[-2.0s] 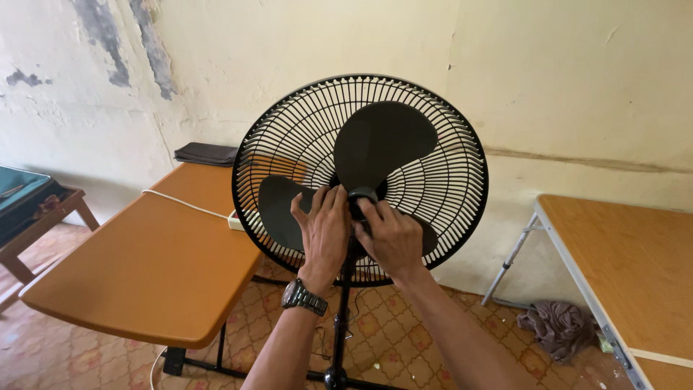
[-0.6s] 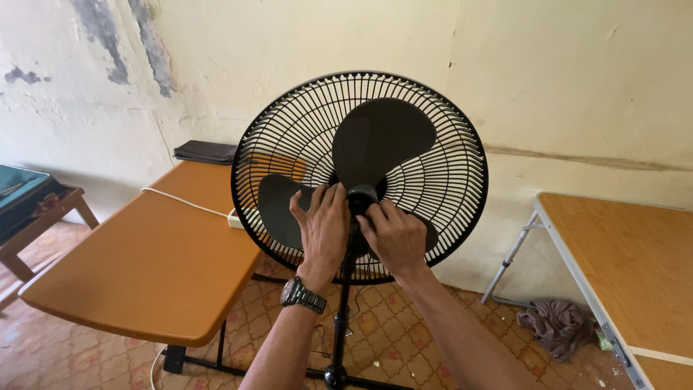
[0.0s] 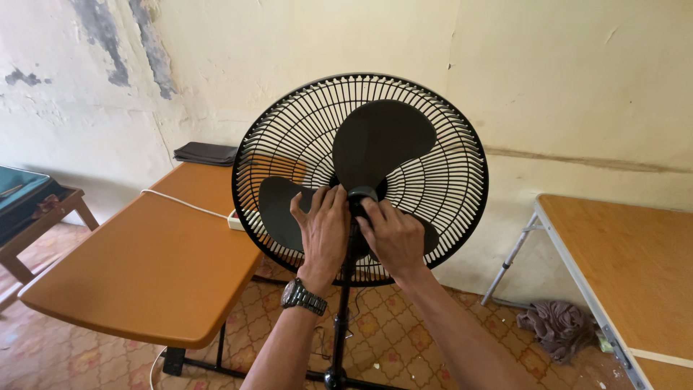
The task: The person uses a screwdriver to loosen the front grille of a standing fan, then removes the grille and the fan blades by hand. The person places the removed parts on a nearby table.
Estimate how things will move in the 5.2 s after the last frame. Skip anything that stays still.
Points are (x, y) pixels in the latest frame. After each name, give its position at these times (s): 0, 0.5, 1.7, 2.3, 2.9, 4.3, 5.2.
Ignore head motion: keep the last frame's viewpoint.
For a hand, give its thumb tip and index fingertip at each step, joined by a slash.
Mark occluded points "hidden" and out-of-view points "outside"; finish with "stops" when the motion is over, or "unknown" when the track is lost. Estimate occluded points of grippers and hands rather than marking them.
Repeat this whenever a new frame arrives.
dark grey three-blade fan propeller: (361, 198) (362, 198) (357, 202) (357, 203) (358, 206) (377, 230) (544, 268)
small black blade cap nut: (360, 208) (361, 207) (368, 218) (371, 219) (368, 219) (386, 236) (544, 276)
left hand: (344, 206)/(340, 186) (342, 206)/(340, 185) (359, 210)/(340, 192) (357, 208)/(339, 201) (351, 211)/(349, 196) (367, 234)/(368, 217) (530, 264)/(531, 250)
right hand: (359, 218)/(369, 204) (360, 219)/(371, 202) (367, 224)/(376, 214) (367, 225)/(375, 200) (365, 223)/(373, 209) (384, 246)/(394, 232) (555, 284)/(569, 274)

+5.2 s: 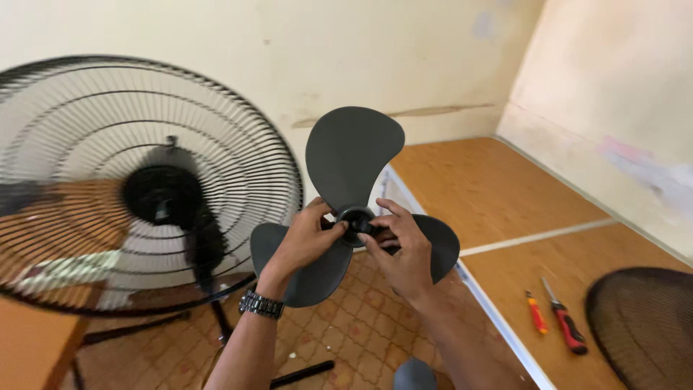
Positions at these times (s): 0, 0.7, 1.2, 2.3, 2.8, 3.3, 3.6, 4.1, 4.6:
dark grey three-blade fan propeller: (355, 224) (450, 231) (469, 228) (531, 201) (562, 213) (583, 225) (573, 224) (571, 228) (591, 222)
small black blade cap nut: (365, 229) (540, 238) (566, 275) (583, 274) stops
left hand: (345, 224)/(345, 210) (451, 222)/(444, 214) (478, 216)/(470, 211) (545, 182)/(533, 186) (574, 195)/(563, 199) (594, 206)/(584, 206) (586, 206)/(579, 206) (584, 210)/(575, 210) (599, 209)/(590, 202)
right hand: (363, 236)/(372, 223) (538, 247)/(543, 240) (572, 272)/(573, 270) (610, 275)/(605, 273) (616, 262)/(618, 266) (647, 263)/(660, 261) (641, 264)/(655, 262) (633, 263)/(646, 264) (634, 267)/(650, 261)

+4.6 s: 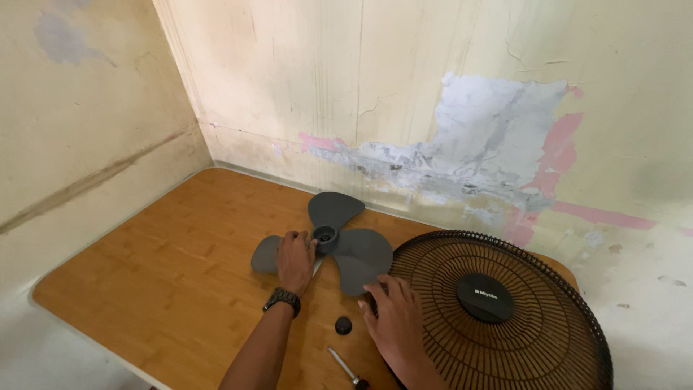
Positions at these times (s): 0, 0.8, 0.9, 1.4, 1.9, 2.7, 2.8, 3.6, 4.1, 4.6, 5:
left hand: (314, 240)/(306, 233) (191, 337)/(173, 317) (159, 367)/(137, 347) outside outside unknown
right hand: (362, 305)/(369, 286) (243, 353)/(252, 338) (211, 375)/(220, 356) outside outside unknown

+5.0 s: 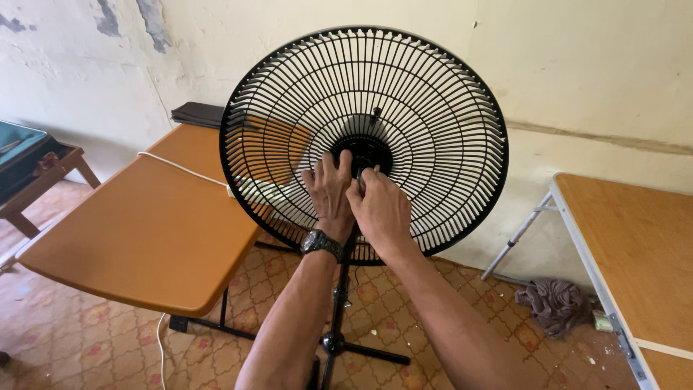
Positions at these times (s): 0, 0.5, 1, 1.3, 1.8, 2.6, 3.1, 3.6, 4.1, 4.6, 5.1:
left hand: (365, 165)/(345, 161) (363, 163)/(343, 165) (364, 164)/(344, 165) (354, 168)/(344, 168) (351, 162)/(341, 169) (368, 163)/(342, 179) (369, 164)/(340, 157) (370, 162)/(344, 161) (370, 162)/(343, 163) (374, 162)/(341, 169) (370, 162)/(342, 155)

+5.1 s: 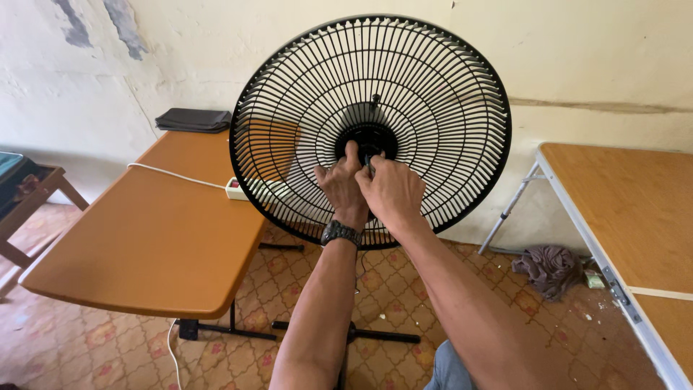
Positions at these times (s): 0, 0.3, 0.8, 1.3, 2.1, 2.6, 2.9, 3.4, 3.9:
left hand: (378, 151)/(351, 148) (375, 149)/(352, 158) (369, 162)/(347, 154) (363, 159)/(347, 157) (366, 162)/(349, 150) (383, 155)/(350, 158) (379, 151)/(349, 146) (377, 158)/(345, 157) (368, 164)/(349, 165)

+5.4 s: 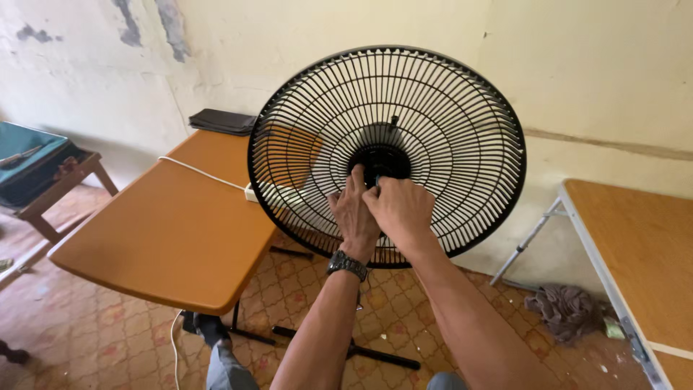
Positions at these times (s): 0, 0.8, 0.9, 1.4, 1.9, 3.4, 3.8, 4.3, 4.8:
left hand: (381, 189)/(359, 169) (379, 190)/(357, 170) (377, 189)/(356, 170) (382, 190)/(371, 178) (381, 190)/(363, 173) stops

